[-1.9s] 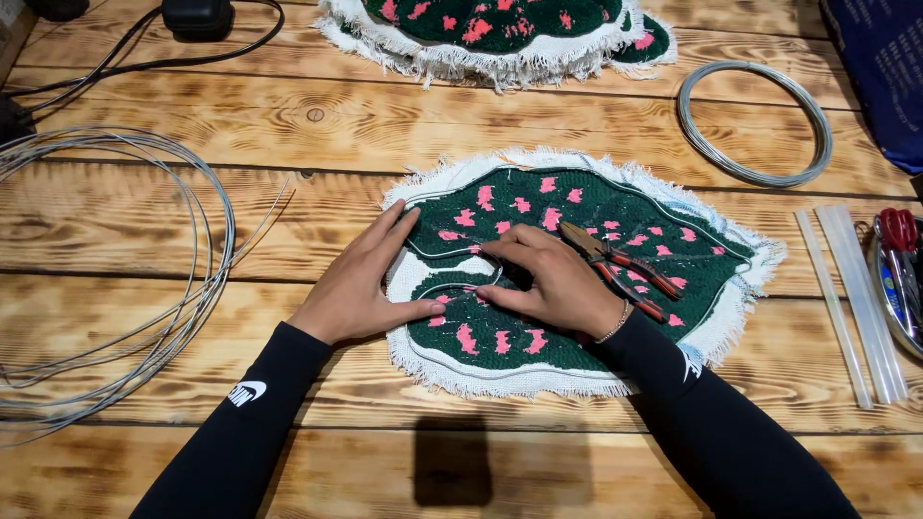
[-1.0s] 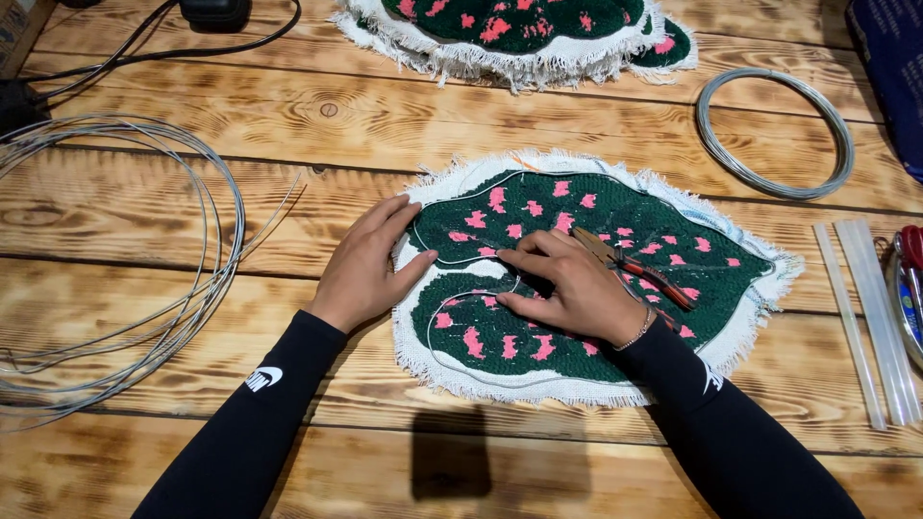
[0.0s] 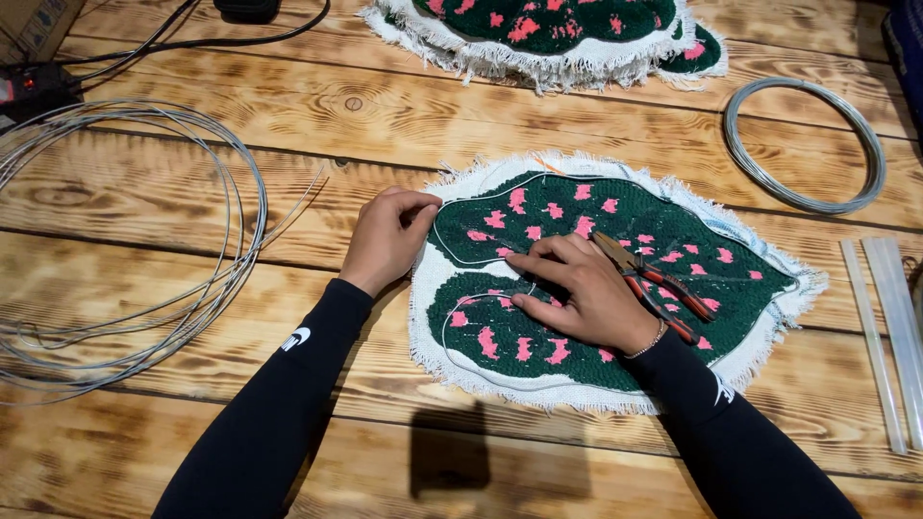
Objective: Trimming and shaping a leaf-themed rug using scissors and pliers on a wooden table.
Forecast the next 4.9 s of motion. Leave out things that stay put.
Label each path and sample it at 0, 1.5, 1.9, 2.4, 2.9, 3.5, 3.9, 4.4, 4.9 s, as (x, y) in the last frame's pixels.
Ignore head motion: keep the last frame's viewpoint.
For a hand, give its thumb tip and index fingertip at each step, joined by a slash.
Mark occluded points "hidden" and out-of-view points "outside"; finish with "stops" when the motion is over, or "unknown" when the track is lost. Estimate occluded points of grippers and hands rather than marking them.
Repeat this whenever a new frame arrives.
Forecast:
left hand: (433, 210)/(435, 201) (458, 245)/(454, 201) (453, 249)/(454, 202) (453, 250)/(459, 211) (452, 251)/(461, 211) (454, 251)/(461, 210) (449, 234)/(452, 204) (503, 291)/(467, 201) (504, 290)/(467, 202)
right hand: (518, 305)/(509, 258) (524, 273)/(519, 250) (526, 266)/(506, 253) (520, 263)/(496, 252) (515, 265)/(504, 253) (515, 253)/(512, 246) (518, 259)/(512, 253) (516, 257)/(512, 248) (523, 296)/(519, 254)

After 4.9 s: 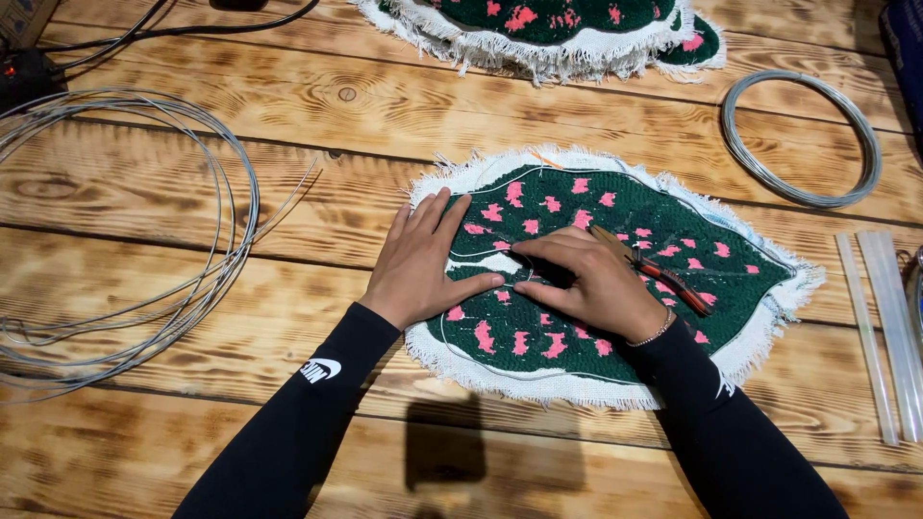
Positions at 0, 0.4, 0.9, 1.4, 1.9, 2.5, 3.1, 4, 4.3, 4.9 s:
left hand: (501, 285)/(463, 196) (494, 295)/(467, 194) (460, 303)/(471, 202) (460, 290)/(468, 206) (460, 283)/(453, 244) (459, 281)/(453, 250) (460, 284)/(454, 254) (460, 280)/(453, 219) (461, 281)/(462, 247) (459, 285)/(477, 266)
right hand: (520, 291)/(516, 249) (514, 294)/(511, 256) (512, 291)/(514, 263) (513, 287)/(517, 266) (514, 288)/(518, 255) (513, 291)/(518, 231) (515, 288)/(522, 231) (516, 287)/(520, 236) stops

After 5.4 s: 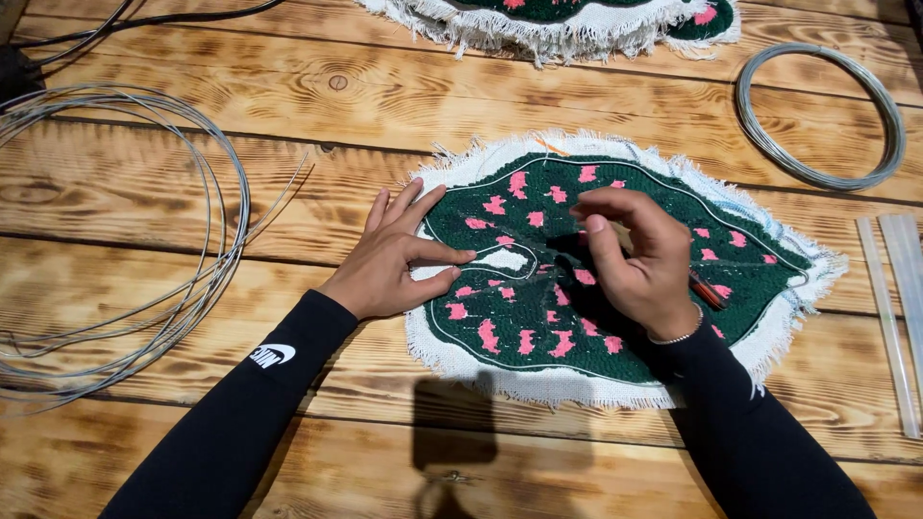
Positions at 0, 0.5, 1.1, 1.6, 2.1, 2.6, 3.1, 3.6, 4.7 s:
right hand: (591, 217)/(586, 199) (549, 371)/(549, 345) (736, 355)/(748, 299) (734, 351)/(756, 318) (736, 342)/(751, 314) (752, 323)/(790, 250) (740, 326)/(775, 249) stops

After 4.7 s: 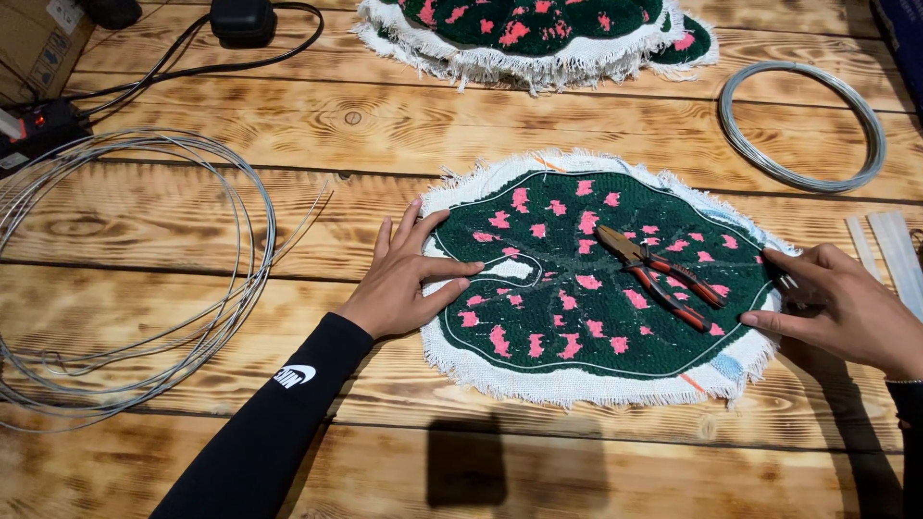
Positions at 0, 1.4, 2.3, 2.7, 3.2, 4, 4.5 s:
right hand: (745, 329)/(775, 257) (743, 328)/(774, 258) (743, 327)/(772, 259) (743, 325)/(777, 261) (744, 325)/(772, 257) (749, 324)/(829, 234) (751, 327)/(812, 241)

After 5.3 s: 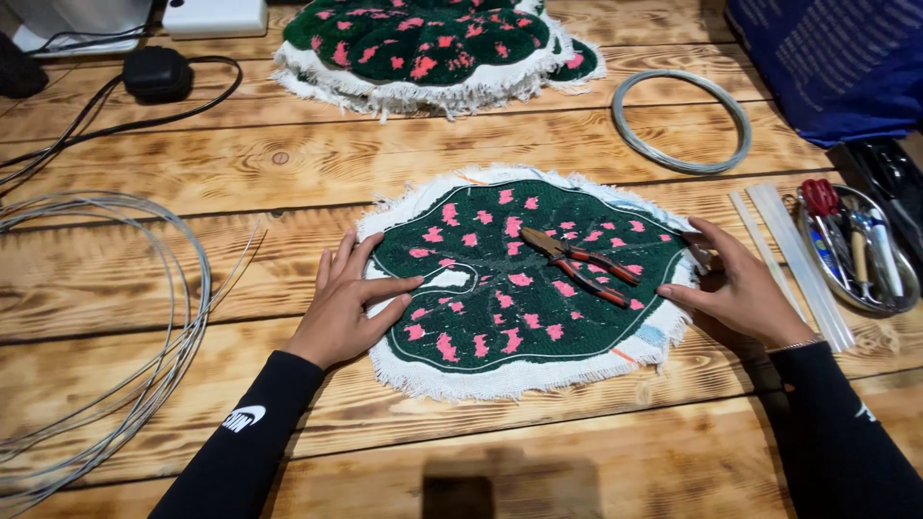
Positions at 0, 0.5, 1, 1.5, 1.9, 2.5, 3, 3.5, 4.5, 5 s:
left hand: (408, 304)/(418, 286) (418, 301)/(419, 261) (390, 251)/(378, 225) (414, 238)/(403, 214) (591, 212)/(589, 187) (658, 220)/(654, 201) (667, 222)/(667, 202) (664, 223)/(662, 205) (607, 209)/(604, 189) (459, 196)/(453, 180)
right hand: (664, 296)/(692, 219) (673, 291)/(696, 222) (884, 239)/(898, 242) (887, 235)/(895, 229) (855, 243)/(866, 239) outside (880, 252)/(890, 252) outside (881, 259)/(896, 258) (881, 255)/(909, 262)

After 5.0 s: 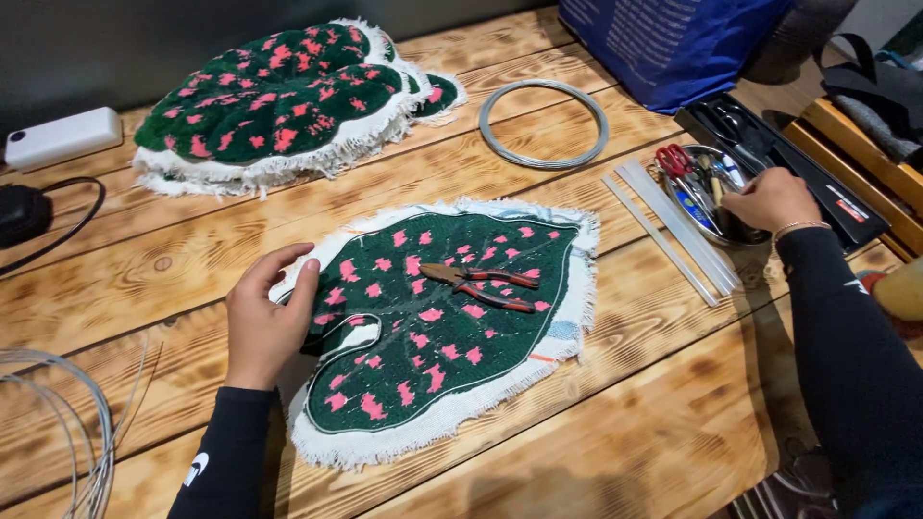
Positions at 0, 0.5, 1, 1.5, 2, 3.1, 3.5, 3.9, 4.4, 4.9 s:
green and pink leaf rug with white fringe: (436, 317) (420, 318) (428, 314) (390, 314) (390, 323) (396, 313) stops
silver scissors: (725, 185) (665, 212) (591, 245) (470, 147) (425, 208) outside outside outside outside outside
leaf-shaped wire outline: (379, 324) (379, 324) (379, 324) (366, 344) (384, 362) (378, 380) stops
red-handled pliers: (477, 284) (477, 284) (477, 284) (421, 254) (376, 261) (365, 289) stops
left hand: (315, 264)/(307, 249) (243, 308)/(229, 295) (260, 281)/(260, 292) (240, 372)/(238, 388) (289, 441)/(276, 453) (394, 479)/(395, 455) (398, 480)/(392, 477) (401, 481)/(393, 476) (404, 494)/(400, 484) (405, 497)/(402, 484)

